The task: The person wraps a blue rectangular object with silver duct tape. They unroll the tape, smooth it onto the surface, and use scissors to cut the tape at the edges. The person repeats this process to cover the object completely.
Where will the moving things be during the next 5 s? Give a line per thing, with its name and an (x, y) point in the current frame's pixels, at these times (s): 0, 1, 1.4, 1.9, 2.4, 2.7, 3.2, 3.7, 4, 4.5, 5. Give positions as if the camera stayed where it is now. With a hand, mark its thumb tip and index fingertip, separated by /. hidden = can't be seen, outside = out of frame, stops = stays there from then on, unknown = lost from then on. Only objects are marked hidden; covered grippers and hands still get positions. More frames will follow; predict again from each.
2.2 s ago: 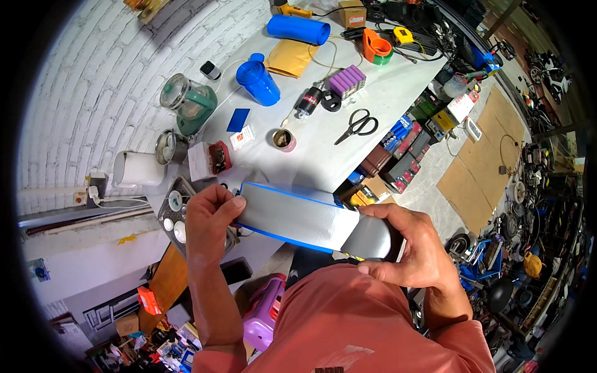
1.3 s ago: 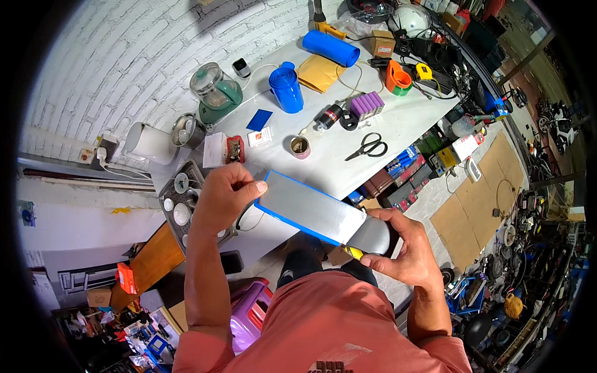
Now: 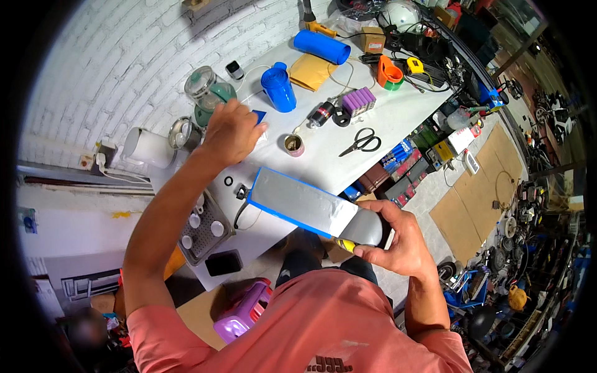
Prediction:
left hand: (270, 127)/(256, 127) (302, 184)/(304, 176) (305, 185)/(303, 180) (327, 196)/(307, 180) (307, 183)/(302, 174) (275, 175)/(275, 158) (300, 231)/(272, 207) (292, 205)/(272, 177) (303, 203)/(273, 178) (302, 197)/(278, 179) (300, 194)/(275, 179)
right hand: (359, 253)/(361, 207) (361, 251)/(367, 205) (363, 255)/(371, 206) (364, 258)/(369, 212) (356, 256)/(365, 210) (359, 246)/(366, 206) (326, 197)/(338, 195) (293, 175)/(307, 169) (288, 169)/(311, 167) (286, 162)/(298, 161) (273, 172)/(295, 163)

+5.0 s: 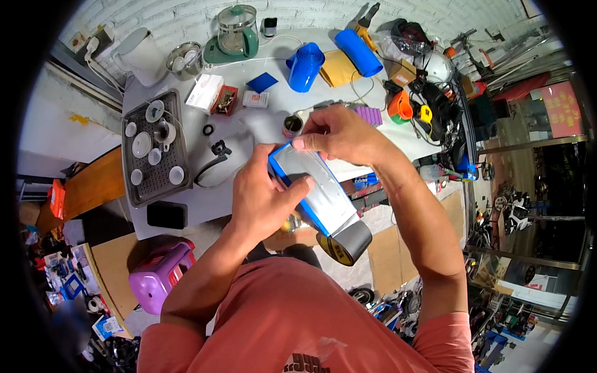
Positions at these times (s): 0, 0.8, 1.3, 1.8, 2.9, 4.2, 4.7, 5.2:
roll of silver duct tape: (345, 242) (345, 242) (345, 242) (345, 242) (345, 242) (345, 242) (345, 242) (333, 240)
left hand: (309, 182)/(286, 155) (299, 148)/(280, 151) (295, 146)/(289, 142) (298, 148)/(297, 145) (304, 147)/(297, 149) (261, 126)/(288, 152) (292, 154)/(290, 144) (300, 185)/(284, 143)
right hand: (290, 147)/(309, 147) (307, 174)/(318, 166) (334, 193)/(336, 172) (317, 203)/(316, 158) (304, 192)/(319, 137) (273, 149)/(292, 129) (325, 223)/(343, 168) (317, 246)/(348, 185)

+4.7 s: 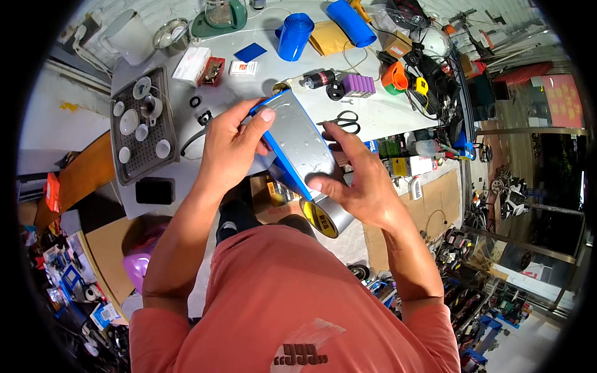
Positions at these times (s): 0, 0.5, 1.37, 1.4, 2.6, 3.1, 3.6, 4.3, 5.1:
roll of silver duct tape: (327, 215) (319, 205) (328, 202) (327, 202) (330, 200) (322, 199) (313, 196) (320, 216) (311, 210)
left hand: (272, 111)/(272, 103) (281, 144)/(265, 101) (265, 111)/(265, 108) (265, 109)/(266, 108) (274, 92)/(267, 103) (278, 177)/(309, 135) (280, 194)/(328, 178) (272, 200)/(308, 172) (301, 223)/(288, 203)
right hand: (309, 186)/(330, 128) (302, 212)/(334, 144) (305, 210)/(333, 145) (305, 209)/(334, 144) (306, 212)/(332, 151) (303, 206)/(339, 160) (301, 202)/(327, 175) (339, 226)/(326, 174) (349, 130)/(344, 120)

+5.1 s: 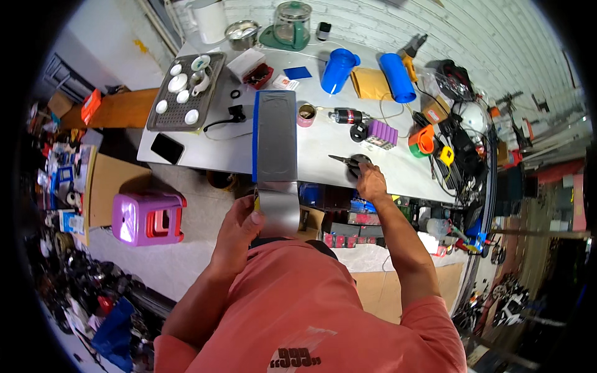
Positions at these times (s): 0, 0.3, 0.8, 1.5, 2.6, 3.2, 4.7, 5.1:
roll of silver duct tape: (277, 214) (281, 220) (281, 221) (281, 224) (280, 231) (279, 226) stops
black scissors: (353, 163) (352, 164) (349, 159) (359, 192) (342, 193) (340, 194) (333, 195) (332, 197)
left hand: (257, 212)/(261, 200) (278, 208)/(272, 191) (282, 213)/(284, 185) (282, 221)/(278, 191) (277, 212)/(282, 203) (273, 198)/(280, 199) (276, 213)/(284, 193) (277, 215)/(286, 195)
right hand: (360, 176)/(360, 165) (361, 172)/(358, 160) (356, 172)/(361, 163) (377, 199)/(367, 209) (358, 203)/(341, 217) (352, 197)/(326, 224) (345, 198)/(331, 219) (347, 199)/(342, 216)

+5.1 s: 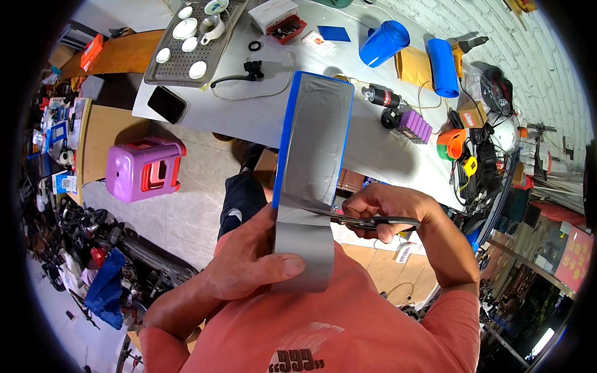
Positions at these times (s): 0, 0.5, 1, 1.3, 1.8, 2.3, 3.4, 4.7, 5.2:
roll of silver duct tape: (304, 260) (305, 260) (305, 262) (305, 262) (305, 261) (307, 262) (260, 269) (410, 84) (415, 72)
black scissors: (362, 221) (360, 222) (359, 221) (358, 222) (357, 222) (361, 222) (406, 145) (374, 147) (374, 147)
left hand: (303, 261)/(308, 207) (304, 262)/(308, 209) (306, 262)/(310, 210) (305, 264)/(311, 211) (303, 264)/(312, 213) (302, 264)/(310, 216) (236, 304)/(283, 218) (392, 8)/(434, 57) (420, 16)/(441, 55)
right hand: (383, 242)/(364, 235) (372, 255)/(380, 230) (375, 256)/(380, 230) (375, 261)/(377, 231) (368, 259)/(380, 233) (367, 258)/(381, 236) (398, 169)/(398, 168) (300, 141)/(372, 139) (358, 219)/(404, 223)

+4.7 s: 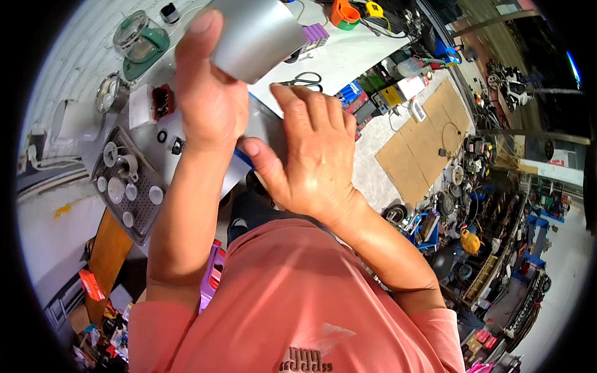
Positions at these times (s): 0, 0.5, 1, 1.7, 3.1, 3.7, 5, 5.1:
roll of silver duct tape: (254, 35) (247, 25) (249, 30) (246, 34) (254, 39) (224, 25) (215, 214) (222, 215)
left hand: (181, 24)/(243, 3) (197, 5)/outside (202, 11)/(251, 1) (190, 15)/(244, 3) (200, 19)/(247, 7) (155, 19)/outside (221, 278)/(206, 151) (228, 289)/(215, 152)
right hand: (253, 146)/(284, 88) (342, 137)/(371, 101) (329, 129)/(334, 111) (293, 166)/(303, 136) (319, 152)/(307, 132) (352, 144)/(329, 130) outside (327, 359)/(362, 314)

